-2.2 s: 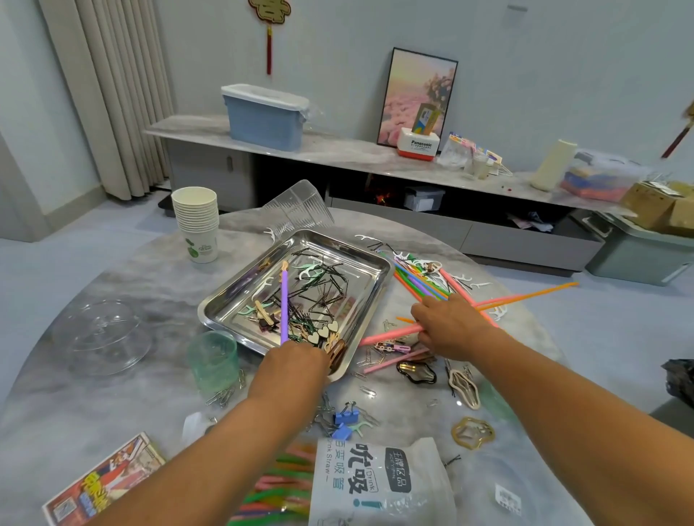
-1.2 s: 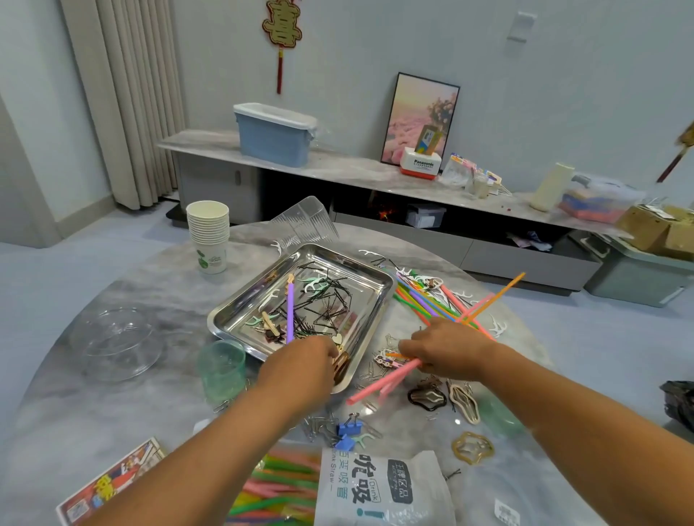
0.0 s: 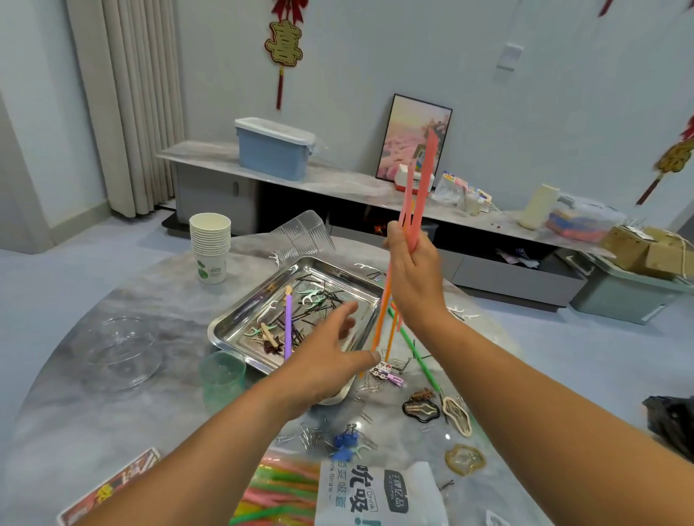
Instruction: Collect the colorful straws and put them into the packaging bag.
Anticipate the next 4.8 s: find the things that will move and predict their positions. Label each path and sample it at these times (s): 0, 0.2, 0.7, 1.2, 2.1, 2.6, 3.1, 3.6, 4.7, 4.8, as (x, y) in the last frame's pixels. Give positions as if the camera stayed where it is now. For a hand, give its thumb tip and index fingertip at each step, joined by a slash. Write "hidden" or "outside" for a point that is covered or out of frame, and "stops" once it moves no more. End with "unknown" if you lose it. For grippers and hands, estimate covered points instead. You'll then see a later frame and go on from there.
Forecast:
bunch of colorful straws: (431, 321) (431, 321) (431, 321) (431, 321) (436, 331) (441, 333) (431, 334) (406, 318) (424, 247) (433, 248)
handful of pink and orange straws: (407, 241) (403, 267) (365, 319) (349, 319) (405, 334) (411, 340) (405, 347) (376, 336) hidden hidden
left hand: (382, 350)/(360, 296) (377, 350)/(356, 296) (379, 323)/(367, 308) (351, 298)/(364, 304) (417, 319)/(418, 318) (411, 317)/(421, 317) (430, 322)/(432, 330) (400, 318)/(401, 322) (435, 271)/(426, 262) (446, 288)/(444, 273)
right hand: (395, 223)/(382, 240) (391, 243)/(382, 261) (355, 325)/(347, 329) (357, 334)/(347, 331) (447, 331)/(451, 334) (412, 322)/(418, 335) (412, 331)/(403, 337) (412, 303)/(397, 323) (433, 346)/(390, 346) (428, 341)/(390, 336)

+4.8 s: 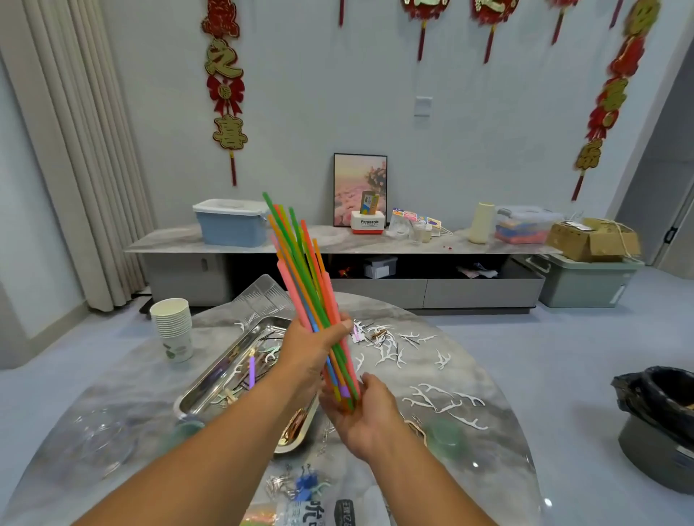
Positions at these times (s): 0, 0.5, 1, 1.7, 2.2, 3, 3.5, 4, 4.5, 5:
bunch of colorful straws: (313, 304) (320, 309) (369, 331) (373, 333) (361, 340) (401, 344) (425, 353) (414, 320) (367, 270) (355, 250)
thick purple straw: (252, 373) (252, 373) (252, 373) (252, 373) (264, 372) (372, 371) (392, 365) (378, 318) (310, 292) (310, 274)
plastic straw packaging bag: (314, 513) (314, 513) (314, 513) (314, 513) (314, 513) (314, 513) outside (281, 478) (242, 436) (245, 436)
left hand: (353, 327)/(347, 316) (361, 335)/(350, 325) (369, 374)/(376, 354) (294, 357)/(306, 367) (262, 399)/(260, 391) (356, 406)/(347, 389) outside/(397, 468) (359, 442)/(343, 346) (311, 395)/(247, 298) (313, 390)/(238, 300)
right hand: (359, 373)/(326, 377) (353, 359)/(322, 362) (321, 344)/(331, 346) (334, 345)/(338, 350) (325, 359)/(330, 359) (366, 363)/(375, 354) (386, 363)/(391, 357) (382, 298)/(388, 305) (306, 262)/(296, 282) (296, 238)/(305, 244)

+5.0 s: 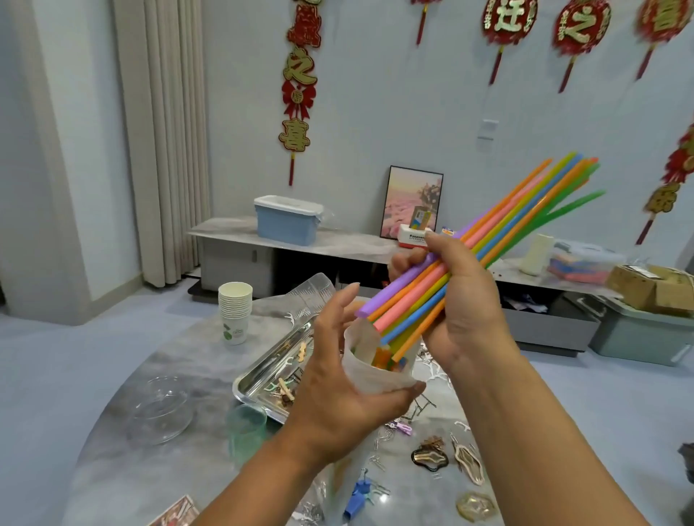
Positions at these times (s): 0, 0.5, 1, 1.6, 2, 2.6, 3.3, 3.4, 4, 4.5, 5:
bunch of colorful straws: (477, 255) (552, 217) (504, 306) (526, 302) (492, 274) (512, 340) (455, 367) (453, 363) (377, 349) (371, 373) (420, 381)
thick purple straw: (412, 274) (479, 246) (462, 280) (466, 287) (448, 276) (441, 316) (436, 349) (428, 346) (357, 334) (354, 354) hidden
plastic straw packaging bag: (352, 423) (353, 343) (325, 352) (344, 330) (300, 367) (348, 319) (281, 358) (278, 364) (213, 344) (224, 342) (260, 338)
left hand: (420, 389)/(358, 287) (436, 352)/(390, 261) (410, 330)/(369, 253) (404, 345)/(349, 234) (410, 360)/(399, 260) (381, 314)/(359, 326) (362, 338)/(354, 330) (368, 342)/(359, 334) (314, 322)/(302, 330) (330, 337)/(314, 344) (357, 351)/(346, 344)
right hand: (418, 235)/(423, 242) (472, 203)/(467, 219) (474, 259)/(463, 259) (441, 275)/(430, 284) (401, 280)/(407, 288) (464, 299)/(462, 309) (393, 332)/(382, 340) (385, 334)/(374, 342) (448, 322)/(443, 327) (363, 411)/(371, 333) (401, 372)/(404, 358)

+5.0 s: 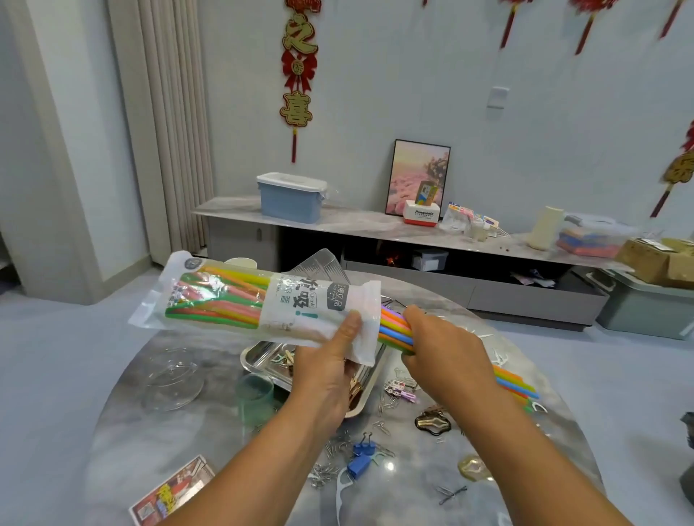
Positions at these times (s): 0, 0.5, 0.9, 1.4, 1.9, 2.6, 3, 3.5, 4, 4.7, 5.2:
bunch of colorful straws: (423, 347) (441, 350) (511, 344) (500, 307) (439, 239) (412, 260) (410, 294) (401, 290) (392, 290) hidden hidden
thick purple straw: hidden hidden hidden hidden (430, 245) (405, 261) (413, 294) (413, 283) (380, 291) hidden hidden
plastic straw packaging bag: (264, 306) (301, 304) (347, 304) (314, 360) (359, 396) (381, 400) (375, 404) (374, 398) (371, 398) (357, 394) (351, 397)
left hand: (359, 318)/(349, 312) (415, 347)/(398, 354) (443, 399)/(417, 403) (408, 347)/(410, 267) (422, 337)/(410, 307) (439, 343)/(404, 298) (443, 356)/(410, 296) (435, 343)/(398, 285) (421, 342)/(393, 289) (403, 317)/(370, 268) (405, 319)/(369, 256)
right hand: (403, 339)/(407, 325) (427, 351)/(417, 275) (451, 322)/(441, 311) (422, 316)/(407, 287) (484, 183)/(543, 141) (426, 236)/(416, 229) (415, 221)/(414, 177) (404, 238)/(425, 235) (395, 247)/(392, 207) (359, 289)/(357, 298) (390, 296)/(363, 306)

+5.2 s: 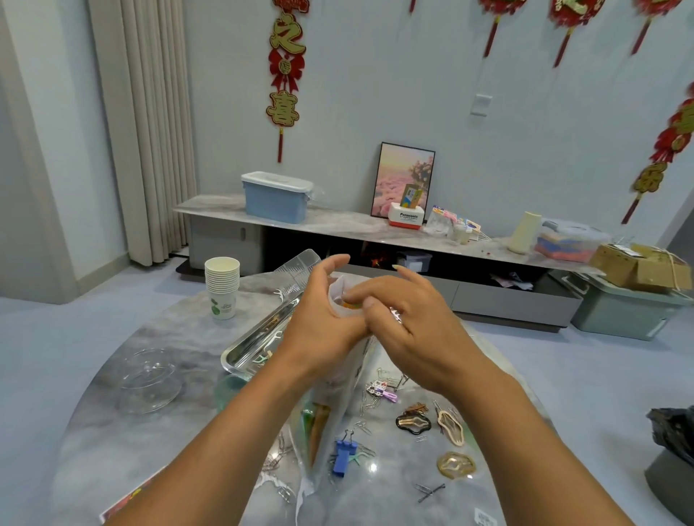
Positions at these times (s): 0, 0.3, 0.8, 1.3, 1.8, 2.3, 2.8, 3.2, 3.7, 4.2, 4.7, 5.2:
plastic straw packaging bag: (331, 396) (332, 386) (333, 376) (347, 393) (356, 400) (354, 390) (374, 376) (355, 396) (348, 383) (376, 368) (386, 364) (388, 349)
left hand: (385, 319)/(351, 256) (377, 320)/(348, 243) (355, 338)/(372, 293) (363, 349)/(390, 315) (383, 340)/(380, 302) (370, 350)/(389, 314) (360, 286)/(368, 286) (369, 283)/(375, 290) (341, 265)/(345, 277) (378, 276)/(365, 264) (357, 254)/(370, 259) (379, 297)/(372, 281)
right hand: (371, 296)/(345, 306) (361, 309)/(359, 302) (347, 309)/(348, 289) (354, 308)/(350, 298) (361, 287)/(378, 315) (353, 317)/(354, 305) (373, 301)/(386, 300) (372, 286)/(377, 289) (383, 289)/(387, 302) (414, 263)/(420, 267) (422, 257)/(415, 265) (447, 254)/(442, 271)

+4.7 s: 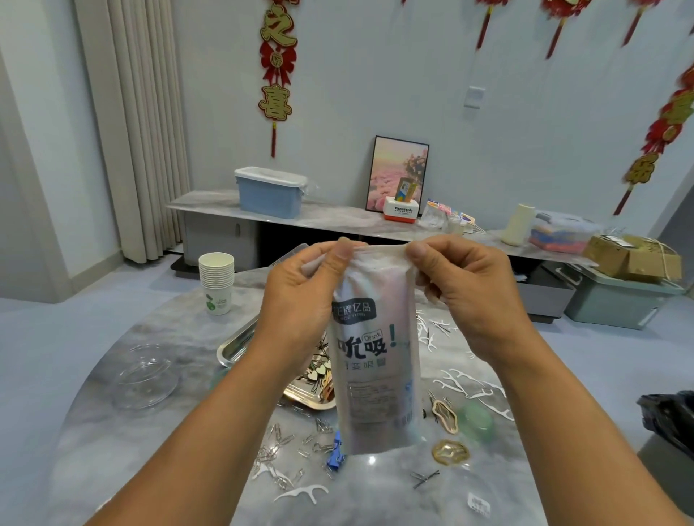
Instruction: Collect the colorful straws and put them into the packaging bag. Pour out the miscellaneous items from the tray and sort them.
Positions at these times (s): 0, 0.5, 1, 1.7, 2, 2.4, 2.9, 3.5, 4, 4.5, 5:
plastic straw packaging bag: (374, 349) (378, 336) (334, 336) (415, 362) (403, 363) stops
stainless steel tray: (298, 347) (298, 347) (298, 347) (298, 347) (298, 347) (305, 331) (324, 326) (336, 315) (337, 308) (341, 305) (336, 296)
pile of small clips and hairpins: hidden hidden hidden (310, 342) (310, 342) (310, 342) (325, 346) (295, 341) (299, 347) (319, 352) (304, 358)
left hand: (348, 245)/(361, 250) (371, 287)/(365, 273) (346, 323)/(349, 324) (338, 367)/(339, 348) (265, 386)/(274, 345) (221, 381)/(241, 368) (260, 373)/(283, 337) (323, 393)/(340, 372) (315, 411)/(344, 378) (325, 396)/(335, 368) (328, 399)/(334, 404)
right hand: (413, 247)/(406, 256) (438, 245)/(433, 261) (355, 375)/(357, 355) (418, 378)/(423, 377) (414, 375)/(418, 365) (322, 387)/(327, 394) (374, 366)/(378, 372) (382, 329)/(379, 317) (353, 356)/(358, 350) (359, 340)/(368, 326) (322, 337)/(341, 312)

